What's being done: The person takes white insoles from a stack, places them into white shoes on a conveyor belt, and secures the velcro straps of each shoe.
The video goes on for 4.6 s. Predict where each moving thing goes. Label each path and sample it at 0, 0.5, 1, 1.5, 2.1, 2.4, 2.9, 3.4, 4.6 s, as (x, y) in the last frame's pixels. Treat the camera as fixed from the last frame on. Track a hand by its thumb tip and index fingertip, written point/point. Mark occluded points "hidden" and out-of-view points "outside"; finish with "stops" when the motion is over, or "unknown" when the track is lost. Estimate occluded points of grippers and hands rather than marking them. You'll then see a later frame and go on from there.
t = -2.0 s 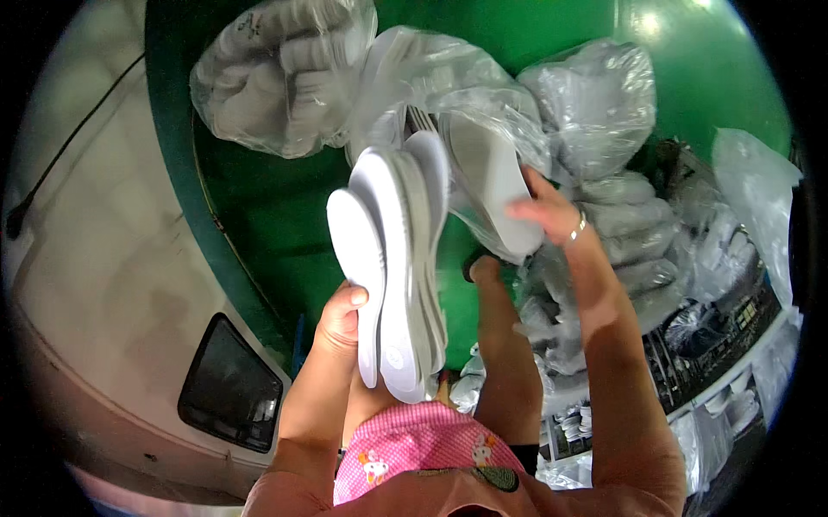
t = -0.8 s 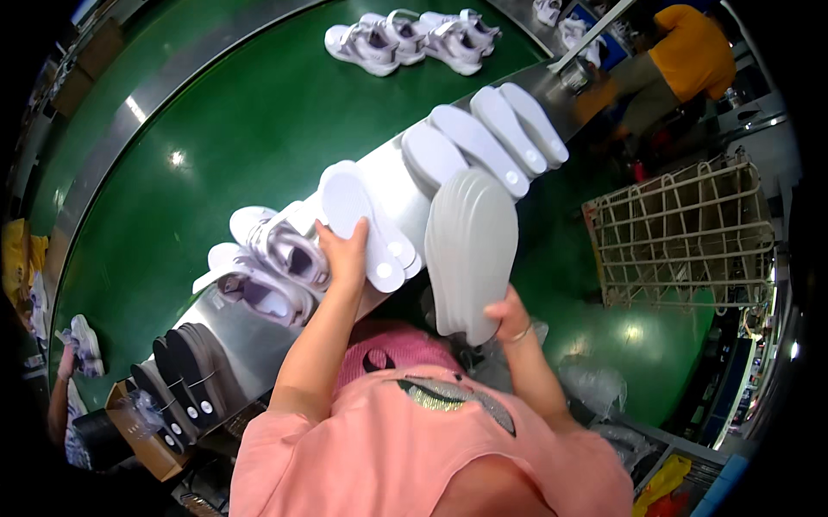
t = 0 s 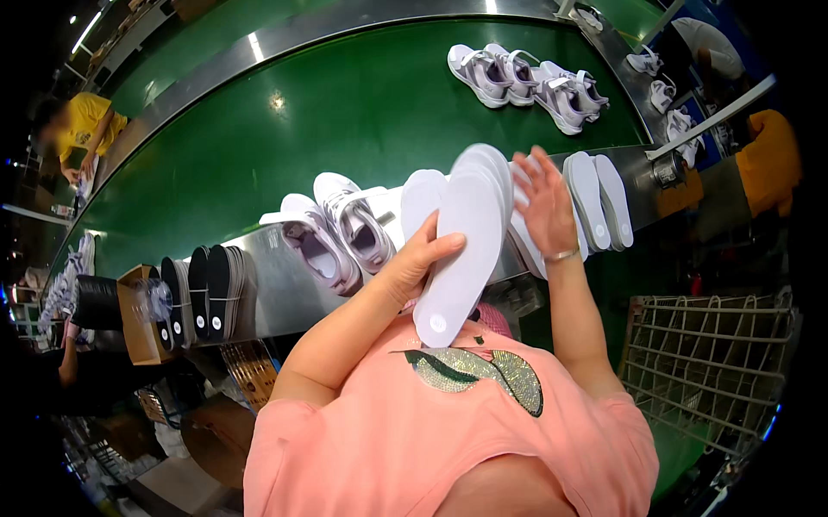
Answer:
stack of white insoles: (420, 200) (420, 200) (420, 200) (429, 227) (431, 206) (422, 150) (441, 234) (462, 234) (438, 221)
stack of white insoles: (466, 243) (402, 201) (470, 199) (471, 229) (480, 211) (467, 244) (467, 244) (467, 244) (475, 199)
left hand: (461, 237)/(462, 210) (475, 222)/(419, 187) (497, 227)/(446, 193) (434, 233)/(400, 221) (433, 209)/(409, 202) (438, 195)/(400, 159) (445, 227)/(449, 208) (426, 216)/(466, 216) (426, 209)/(421, 211)
right hand: (554, 180)/(527, 156) (512, 192)/(481, 177) (512, 229)/(493, 216) (481, 243)/(481, 235) (489, 232)/(500, 221) (506, 211)/(516, 183) (478, 140)/(446, 142) (487, 146)/(446, 140) (486, 239)/(498, 217)

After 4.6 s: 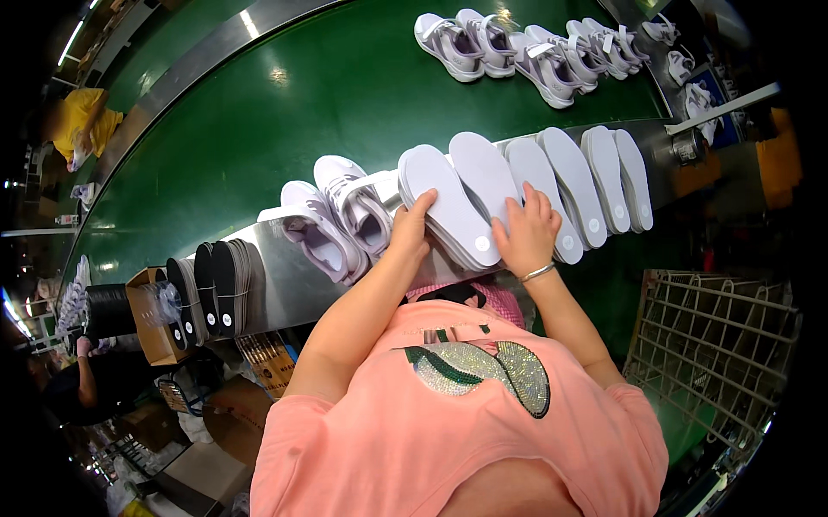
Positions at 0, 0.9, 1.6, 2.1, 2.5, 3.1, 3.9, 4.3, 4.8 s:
stack of white insoles: (446, 207) (366, 114) (380, 111) (420, 178) (457, 227) (457, 227) (410, 217) stops
stack of white insoles: (486, 181) (495, 215) (495, 215) (490, 180) (503, 194) stops
white sneaker with strap: (321, 234) (321, 234) (321, 234) (321, 234) (321, 234) (321, 234) (323, 232) (332, 231) (315, 216)
white insole: hidden hidden hidden hidden hidden hidden (465, 199) (342, 243) (341, 229)
left hand: (433, 190)/(429, 191) (352, 142)/(356, 94) (368, 136)/(362, 96) (384, 167)/(418, 142) (449, 199)/(463, 170) (453, 222)/(424, 193) (309, 226)/(292, 214) (320, 209)/(317, 202) (324, 219)/(321, 205)
right hand: (499, 222)/(511, 198) (407, 134)/(390, 95) (404, 136)/(395, 95) (504, 224)/(525, 194) (508, 238)/(530, 220) (540, 212)/(563, 185) (467, 223)/(484, 207) (363, 265)/(365, 259) (347, 259)/(351, 245)

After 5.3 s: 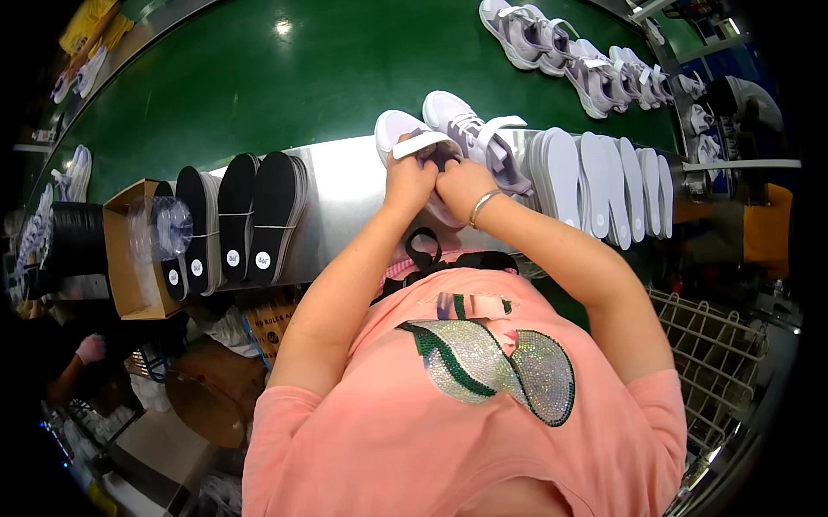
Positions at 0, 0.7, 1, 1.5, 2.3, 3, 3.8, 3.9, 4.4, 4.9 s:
white sneaker with strap: (417, 165) (414, 165) (422, 169) (384, 163) stops
white sneaker with strap: (475, 142) (475, 142) (475, 142) (475, 142) (475, 159) (467, 164) (469, 171) stops
white insole: (440, 174) (445, 186) (447, 193) (398, 182) stops
white insole: hidden hidden hidden (589, 180) (538, 216) (486, 211) (486, 204) (486, 204) (486, 200) (475, 204)
left hand: (429, 162)/(426, 141) (422, 162)/(418, 139) (422, 161)/(420, 145) (395, 137)/(363, 98) (486, 144)/(476, 132) (489, 142)/(473, 147) (477, 139)/(467, 147) (478, 139)/(467, 147) (482, 140)/(469, 147) (479, 138)/(474, 144)
right hand: (452, 197)/(448, 190) (439, 198)/(427, 175) (465, 221)/(467, 213) (585, 172)/(594, 161) (545, 202)/(546, 216) (483, 199)/(492, 193) (491, 202)/(489, 200) (487, 198)/(487, 195) (505, 226)/(507, 216) (498, 164)/(493, 175)

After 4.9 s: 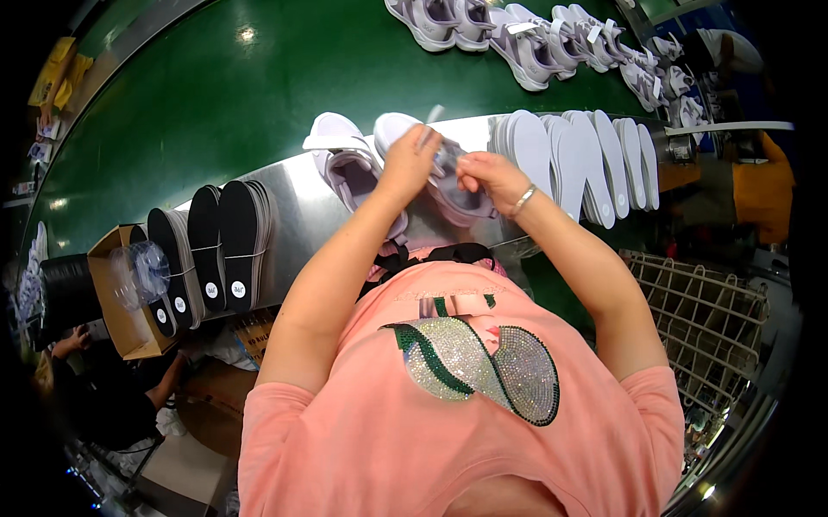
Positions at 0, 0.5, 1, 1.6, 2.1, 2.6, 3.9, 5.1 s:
white sneaker with strap: (347, 168) (347, 168) (347, 168) (260, 117) (236, 140) (200, 95) stops
white sneaker with strap: (433, 169) (402, 157) (413, 170) (320, 118) (263, 95) (239, 83) stops
white sneaker with strap: (419, 19) (419, 19) (419, 19) (419, 19) (395, 17) (391, 119) (395, 153) (388, 151)
white sneaker with strap: (467, 21) (467, 21) (467, 21) (467, 21) (442, 10) (437, 103) (445, 125) (445, 125)
white insole: (457, 194) (457, 194) (457, 194) (328, 156) hidden hidden hidden hidden
white insole: hidden hidden hidden hidden hidden hidden (542, 157) (422, 170)
left hand: (438, 135)/(434, 140) (465, 183)/(455, 152) (112, 286)/(93, 300) (302, 115)/(296, 83) (260, 114)/(235, 82) (309, 87)/(302, 87) (393, 118)/(397, 120) (400, 123)/(395, 129)
right hand: (461, 160)/(457, 173) (480, 173)/(473, 182) (442, 202)/(442, 179) (449, 83)/(452, 63) (416, 48)/(425, 39) (428, 164)/(440, 156) (529, 174)/(546, 166) (439, 192)/(445, 182)

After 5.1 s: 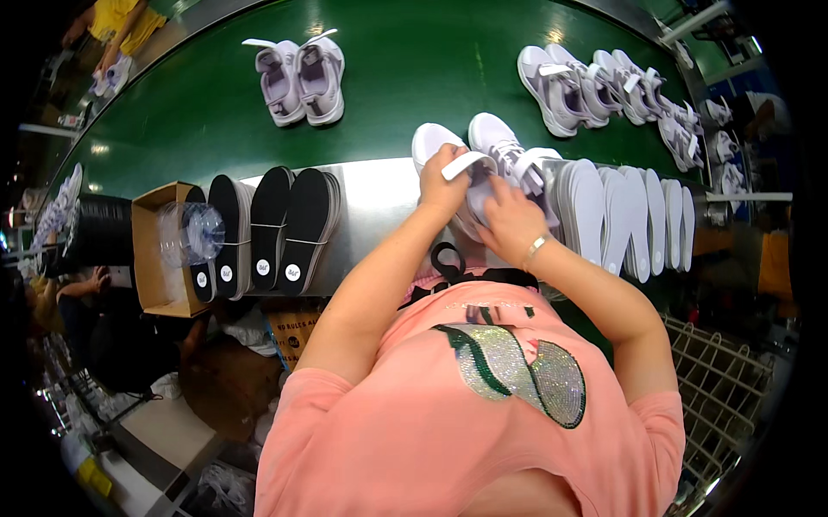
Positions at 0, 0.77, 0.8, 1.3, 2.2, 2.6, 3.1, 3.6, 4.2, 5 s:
white sneaker with strap: (450, 174) (454, 182) (453, 181) (456, 184) (420, 175) stops
white sneaker with strap: (508, 158) (508, 158) (508, 158) (508, 158) (508, 158) (495, 170) (497, 174) (500, 190) stops
white insole: (480, 198) (474, 206) (474, 207) (471, 212) (439, 206) (423, 203) stops
white insole: hidden hidden hidden hidden hidden hidden (612, 215) (614, 227) (531, 219) hidden
left hand: (464, 151)/(459, 155) (449, 145)/(453, 156) (449, 144)/(453, 155) (445, 145)/(447, 156) (474, 214)/(472, 196) (152, 222)/(130, 229) (510, 195)/(509, 144) (513, 167)/(501, 154) (511, 171)/(497, 166) (509, 171)/(498, 165)
right hand: (490, 221)/(498, 212) (483, 220)/(478, 214) (484, 220)/(479, 214) (486, 239)/(488, 230) (492, 208)/(487, 212) (532, 223)/(535, 208) (598, 230)/(617, 228) (617, 217)/(609, 226) (556, 250)/(561, 242) (505, 213)/(509, 208)

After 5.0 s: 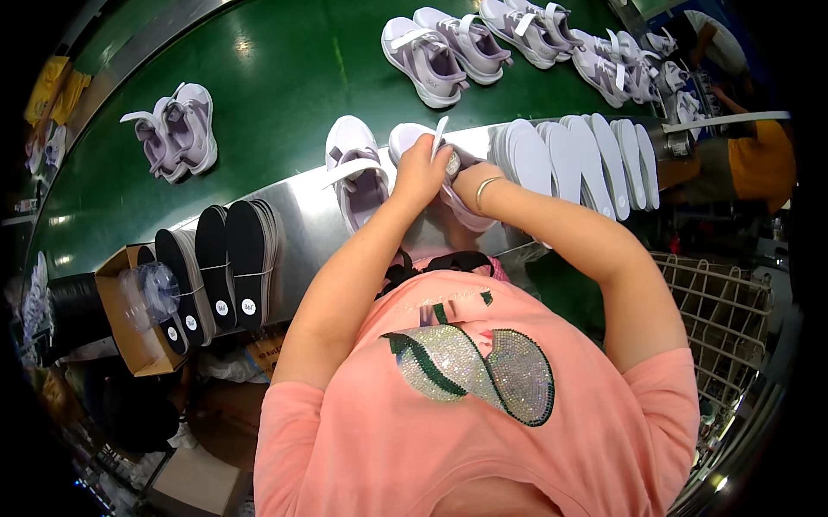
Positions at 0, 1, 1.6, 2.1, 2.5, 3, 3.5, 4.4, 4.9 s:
white sneaker with strap: (356, 172) (356, 172) (356, 172) (315, 160) (217, 107) (217, 123) stops
white sneaker with strap: (440, 176) (440, 178) (435, 175) (375, 161) (261, 93) (253, 98) stops
white sneaker with strap: (422, 62) (422, 62) (422, 62) (422, 62) (384, 43) (375, 115) (406, 164) (402, 179) (400, 180)
white sneaker with strap: (462, 45) (462, 45) (462, 45) (462, 45) (427, 26) (430, 114) (454, 144) stops
white insole: hidden (458, 201) (458, 201) (385, 188) hidden hidden hidden hidden hidden
white insole: hidden hidden hidden hidden hidden hidden (532, 169) (450, 194) (435, 184)
left hand: (448, 151)/(436, 146) (454, 146)/(435, 128) (120, 304)/(111, 309) (354, 180)/(331, 134) (251, 99)/(231, 81) (419, 158)/(400, 122) (408, 149)/(408, 142) (408, 135)/(405, 139) (414, 138)/(411, 145)
right hand: (454, 194)/(458, 187) (494, 164)/(488, 174) (468, 210)/(469, 188) (430, 166)/(430, 145) (431, 100)/(429, 75) (439, 201)/(441, 184) (530, 191)/(546, 179) (474, 234)/(470, 229) (434, 205)/(431, 192)

